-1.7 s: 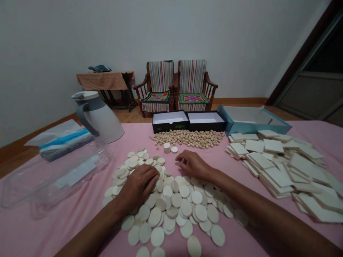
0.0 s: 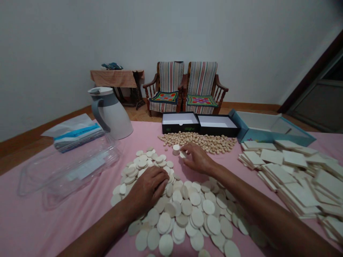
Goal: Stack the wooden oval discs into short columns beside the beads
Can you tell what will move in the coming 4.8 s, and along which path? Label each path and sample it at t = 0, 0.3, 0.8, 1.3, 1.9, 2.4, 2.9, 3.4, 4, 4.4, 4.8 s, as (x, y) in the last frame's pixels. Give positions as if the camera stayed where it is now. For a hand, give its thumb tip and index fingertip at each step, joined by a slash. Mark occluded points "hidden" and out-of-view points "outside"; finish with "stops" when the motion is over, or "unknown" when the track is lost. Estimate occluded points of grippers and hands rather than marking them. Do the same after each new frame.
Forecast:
wooden oval disc: (182, 154) (176, 146) stops
wooden oval disc: hidden hidden hidden hidden hidden hidden hidden hidden hidden (207, 186) (196, 159)
left hand: (166, 182)/(171, 181) (166, 182)/(171, 181) (168, 168)/(172, 166) (171, 155)/(171, 160) (172, 153)/(172, 156) (166, 158)/(170, 157) (174, 181)/(181, 181) stops
right hand: (186, 159)/(181, 154) (178, 150)/(174, 143) (189, 150)/(182, 142) (183, 153)/(178, 146) (182, 152)/(177, 143) (179, 165)/(172, 163) (185, 160)/(183, 155) (185, 153)/(183, 148) (192, 156)/(189, 151) (214, 192)/(204, 184) (200, 164)/(192, 155)

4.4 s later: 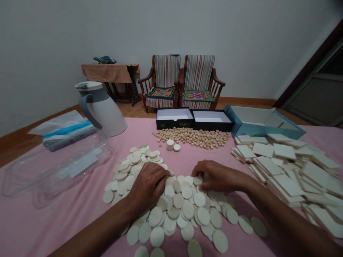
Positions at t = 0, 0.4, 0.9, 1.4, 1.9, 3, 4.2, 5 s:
wooden oval disc: (198, 181) (188, 154) (176, 146) (177, 146) (177, 146) hidden hidden hidden
wooden oval disc: hidden hidden hidden (188, 179) (191, 178) (178, 144) stops
right hand: (205, 186)/(196, 179) (193, 159)/(185, 151) (181, 149)/(175, 137) (197, 184)/(186, 178) (196, 178)/(191, 176) (179, 148)/(180, 143) (205, 168)/(200, 167) (197, 160)/(193, 155)

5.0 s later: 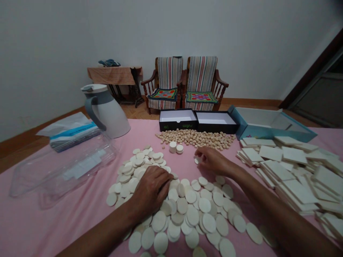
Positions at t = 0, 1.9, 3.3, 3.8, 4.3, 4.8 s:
wooden oval disc: (197, 161) (180, 145) hidden hidden hidden hidden
wooden oval disc: hidden hidden hidden hidden (194, 176) (192, 162)
right hand: (201, 162)/(197, 157) (183, 159)/(178, 159) (181, 148)/(180, 143) (197, 171)/(191, 170) (200, 179)/(193, 175) (196, 165)/(191, 161)

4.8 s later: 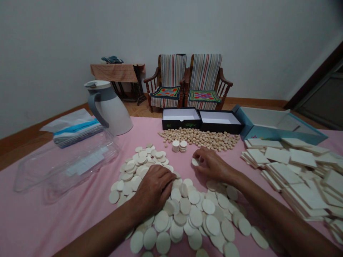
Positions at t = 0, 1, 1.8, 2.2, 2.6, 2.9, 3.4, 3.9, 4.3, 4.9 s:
wooden oval disc: (195, 162) (182, 143) stops
left hand: (172, 182)/(178, 180) (172, 183)/(178, 180) (172, 182)/(178, 179) (172, 182)/(178, 180) (164, 159)/(170, 144) (169, 148)/(172, 138) (171, 148)/(176, 140) (171, 150)/(176, 140) (170, 158)/(176, 150) (184, 188)/(192, 186)
right hand: (199, 165)/(194, 160) (182, 147)/(181, 140) (190, 150)/(186, 142) (190, 147)/(186, 142) (194, 152)/(188, 146) (195, 153)/(189, 146) (194, 154)/(188, 146) (193, 155)/(187, 144) (209, 169)/(204, 168) (216, 187)/(210, 179)

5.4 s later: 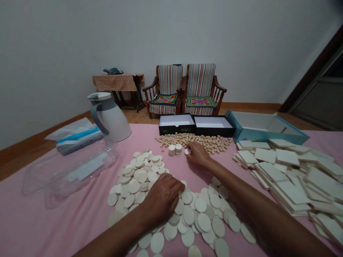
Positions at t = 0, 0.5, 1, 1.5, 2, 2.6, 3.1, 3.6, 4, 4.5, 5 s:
wooden oval disc: (187, 151) (178, 147) (178, 148) (187, 151) (188, 152) (188, 152) (188, 152) hidden hidden hidden hidden
wooden oval disc: hidden hidden hidden hidden (217, 181) (210, 174) (196, 155) (187, 152) stops
left hand: (177, 193)/(186, 192) (177, 194)/(185, 192) (176, 195)/(185, 193) (177, 195)/(187, 191) (183, 195)/(189, 194) stops
right hand: (189, 154)/(187, 150) (178, 154)/(175, 144) (179, 154)/(175, 147) (188, 154)/(185, 147) (226, 184)/(214, 178) (215, 176)/(208, 172) (198, 160)/(194, 154) (190, 154)/(185, 149) (188, 155)/(185, 151) (208, 175)/(203, 174) (218, 183)/(212, 183)

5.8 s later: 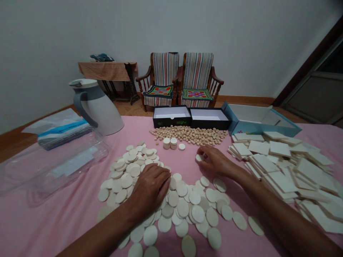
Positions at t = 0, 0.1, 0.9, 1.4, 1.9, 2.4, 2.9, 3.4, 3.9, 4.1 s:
wooden oval disc: (199, 158) (191, 150) (181, 145) stops
pile of wooden oval discs: (164, 193) (164, 193) (161, 195) (160, 190) (160, 189) (167, 193) (161, 187) (165, 192) (167, 184) (167, 183)
left hand: (169, 180)/(173, 179) (169, 180)/(173, 179) outside/(198, 200) (201, 217)/(203, 185) (191, 192)/(192, 175) outside/(194, 211) (194, 210)/(197, 188) (160, 174)/(165, 165) (145, 169)/(151, 166) (152, 177)/(156, 172)
right hand: (202, 160)/(199, 157) (194, 154)/(192, 150) (214, 227)/(202, 184) (204, 204)/(197, 177) (210, 201)/(203, 179) outside/(197, 211) (202, 200)/(196, 181) (163, 254)/(157, 235) (142, 256)/(142, 241) (172, 230)/(172, 222)

